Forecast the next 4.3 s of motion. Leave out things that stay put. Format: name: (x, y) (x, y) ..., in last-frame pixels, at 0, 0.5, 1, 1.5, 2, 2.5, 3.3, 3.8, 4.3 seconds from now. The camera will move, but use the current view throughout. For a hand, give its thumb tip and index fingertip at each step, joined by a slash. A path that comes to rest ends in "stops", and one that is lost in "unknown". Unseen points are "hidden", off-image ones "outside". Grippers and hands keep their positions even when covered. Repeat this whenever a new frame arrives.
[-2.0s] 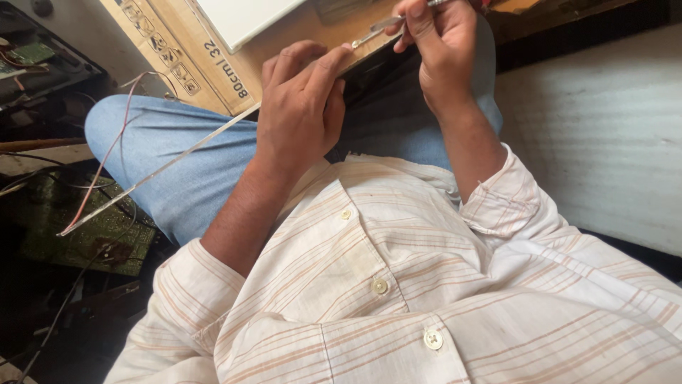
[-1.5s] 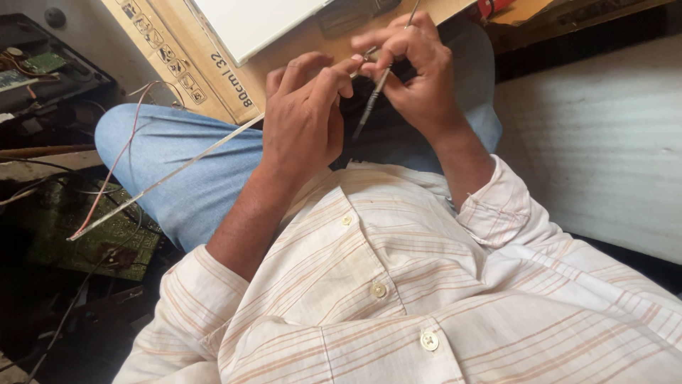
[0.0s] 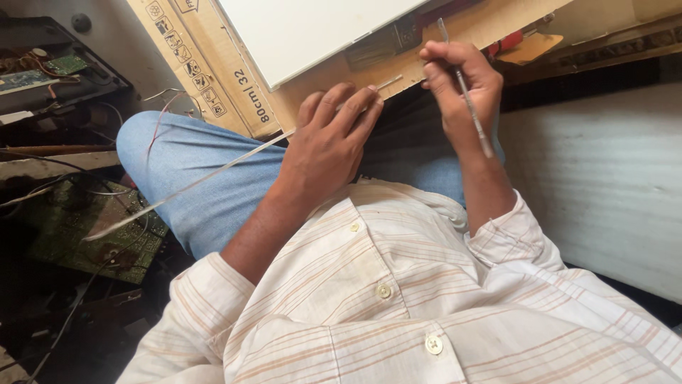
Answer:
thin LED strip with wires: (247, 156) (253, 145) (234, 140) (231, 142) (229, 138) (232, 142) (234, 142) (231, 135) (230, 127)
metal scraper tool: (465, 89) (479, 51) (472, 48) (419, 153) (412, 140) (408, 135) (412, 131) (449, 106) (415, 126)
left hand: (360, 138)/(377, 99) (362, 125)/(376, 83) (369, 125)/(379, 88) (360, 134)/(375, 94) (356, 128)/(372, 90) (357, 127)/(369, 94) (361, 121)/(369, 92) (354, 114)/(367, 82) (365, 111)/(363, 78)
right hand: (430, 62)/(429, 47) (439, 60)/(435, 60) (438, 61)/(431, 65) (399, 127)/(398, 113) (401, 127)/(399, 97) (388, 123)/(384, 103) (397, 115)/(394, 100) (436, 84)/(433, 69) (382, 119)/(400, 101)

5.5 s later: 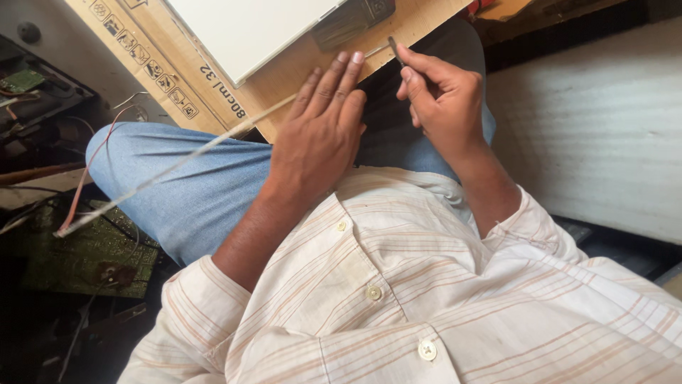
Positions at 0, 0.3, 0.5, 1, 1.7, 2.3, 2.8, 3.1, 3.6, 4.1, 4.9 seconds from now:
thin LED strip with wires: (234, 131) (251, 141) (253, 143) (252, 144) (251, 139) (250, 135) (247, 138) (247, 137) (246, 137) (251, 133) (238, 143)
metal scraper tool: (419, 85) (432, 84) (432, 83) (422, 92) (421, 92) (453, 82) (422, 91) (421, 94) (426, 92) (436, 83) (407, 97)
left hand: (364, 124)/(356, 96) (381, 124)/(375, 102) (376, 116)/(374, 105) (378, 114)/(375, 105) (379, 110)/(377, 103) (378, 109)/(374, 103) (377, 109)/(375, 105) (375, 111)/(376, 103) (377, 110)/(376, 103) (376, 109)/(374, 104) (339, 125)/(339, 89)
right hand: (406, 72)/(399, 50) (420, 68)/(416, 48) (424, 71)/(419, 51) (410, 78)/(403, 55) (416, 77)/(409, 51) (443, 61)/(449, 28) (412, 74)/(407, 56) (410, 76)/(405, 55) (414, 72)/(410, 53) (419, 68)/(415, 47) (396, 84)/(388, 59)

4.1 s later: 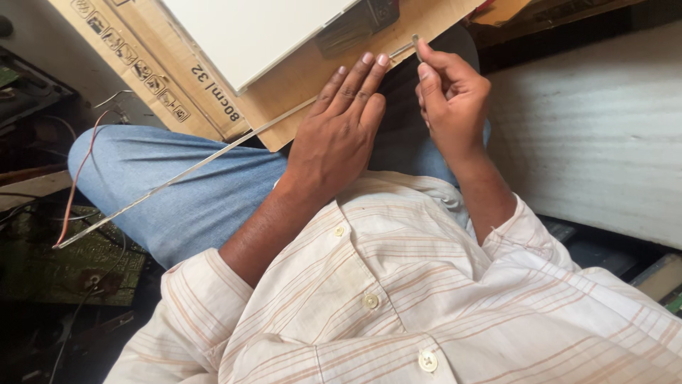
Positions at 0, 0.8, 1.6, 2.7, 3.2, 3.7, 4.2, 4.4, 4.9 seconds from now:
thin LED strip with wires: (245, 138) (232, 148) (238, 147) (284, 118) (285, 117) (287, 117) (298, 101) (316, 80) (329, 71)
metal scraper tool: (433, 87) (404, 101) (399, 103) (435, 73) (415, 93) (435, 73) (412, 87) (424, 74) (430, 67)
left hand: (373, 113)/(371, 108) (336, 129)/(337, 94) (338, 124)/(339, 88) (331, 127)/(336, 86) (327, 133)/(340, 80) (327, 128)/(342, 78) (315, 137)/(312, 85) (228, 149)/(229, 122) (207, 156)/(221, 125)
right hand: (416, 73)/(411, 52) (392, 88)/(385, 63) (385, 92)/(378, 66) (421, 57)/(418, 42) (408, 75)/(402, 61) (411, 53)/(406, 37) (395, 70)/(389, 56) (407, 58)/(402, 42) (411, 47)/(405, 33)

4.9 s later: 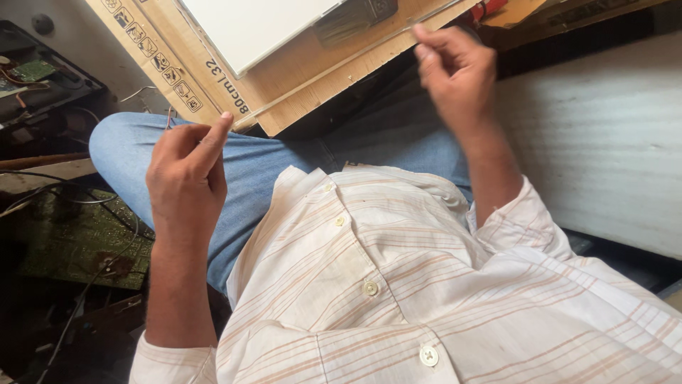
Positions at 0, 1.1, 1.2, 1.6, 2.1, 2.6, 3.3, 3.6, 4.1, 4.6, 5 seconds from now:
thin LED strip with wires: (336, 67) (363, 62) (364, 63) (368, 62) (368, 53) (372, 50) (373, 46) (376, 43) (373, 44) (379, 38) (379, 35)
metal scraper tool: (437, 66) (454, 58) (441, 70) (400, 94) (394, 97) (378, 113) (401, 100) (401, 99) (368, 121) (390, 99) (375, 114)
left hand: (216, 144)/(229, 115) (258, 136)/(259, 125) (259, 133)/(259, 123) (266, 131)/(267, 126) (273, 131)/(279, 121) (272, 132)/(279, 122) (273, 130)/(279, 122) (275, 128)/(282, 121) (274, 131)/(282, 121) (276, 128)/(284, 120) (281, 127)/(287, 118)
right hand: (418, 47)/(413, 32) (438, 39)/(433, 25) (421, 52)/(415, 36) (381, 76)/(375, 59) (377, 80)/(367, 63) (370, 94)/(358, 84) (378, 77)/(372, 63) (372, 77)/(364, 65) (357, 92)/(349, 76) (363, 85)/(355, 73) (355, 96)/(346, 84)

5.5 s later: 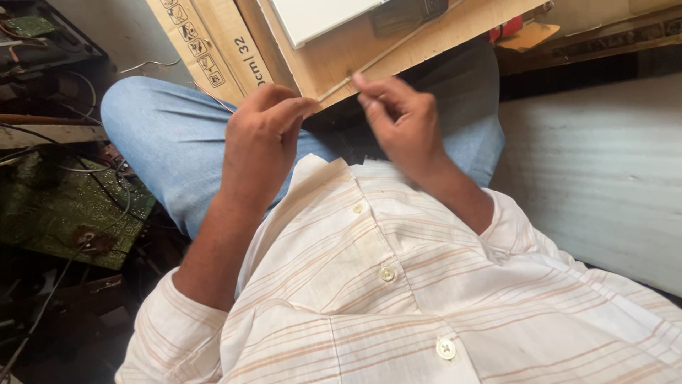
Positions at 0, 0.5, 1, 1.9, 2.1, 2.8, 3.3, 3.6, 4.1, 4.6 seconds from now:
thin LED strip with wires: (418, 30) (420, 29) (419, 29) (422, 34) (426, 45) (434, 53) (439, 35) stops
metal scraper tool: (384, 117) (402, 99) (380, 118) (388, 114) (440, 102) (456, 76) (436, 44) (435, 54) (433, 52) (424, 43)
left hand: (305, 111)/(314, 104) (305, 110)/(314, 103) (308, 107)/(315, 102) (303, 104)/(313, 98) (301, 107)/(312, 101) (298, 105)/(303, 101) (297, 108)/(302, 105) (299, 107)/(305, 102) (294, 110)/(300, 108) (293, 107)/(300, 106)
right hand: (372, 97)/(364, 79) (374, 83)/(368, 67) (368, 92)/(359, 75) (367, 100)/(360, 78) (436, 62)/(438, 44) (395, 78)/(390, 63) (368, 73)/(371, 69) (368, 79)/(378, 76) (363, 84)/(370, 76) (363, 74)/(367, 71)

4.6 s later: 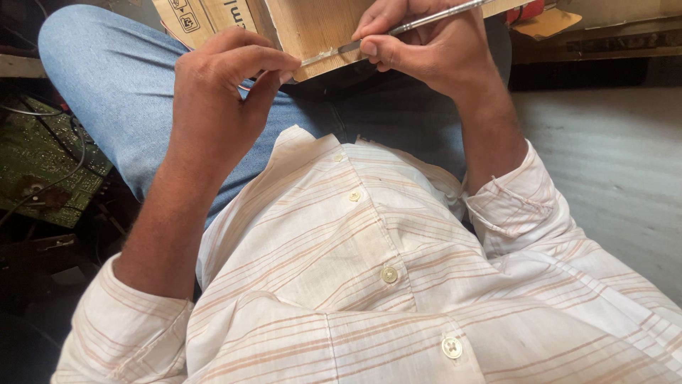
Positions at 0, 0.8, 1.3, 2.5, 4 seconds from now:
metal scraper tool: (439, 15) (421, 24) (431, 23) (428, 19) (373, 55)
left hand: (281, 70)/(290, 71) (289, 69)/(296, 68) (287, 71)/(296, 68) (324, 71)/(303, 41) outside
right hand: (366, 43)/(371, 39) (344, 49)/(351, 39) (357, 50)/(365, 45) (369, 50)/(375, 35) (332, 32)/(348, 33)

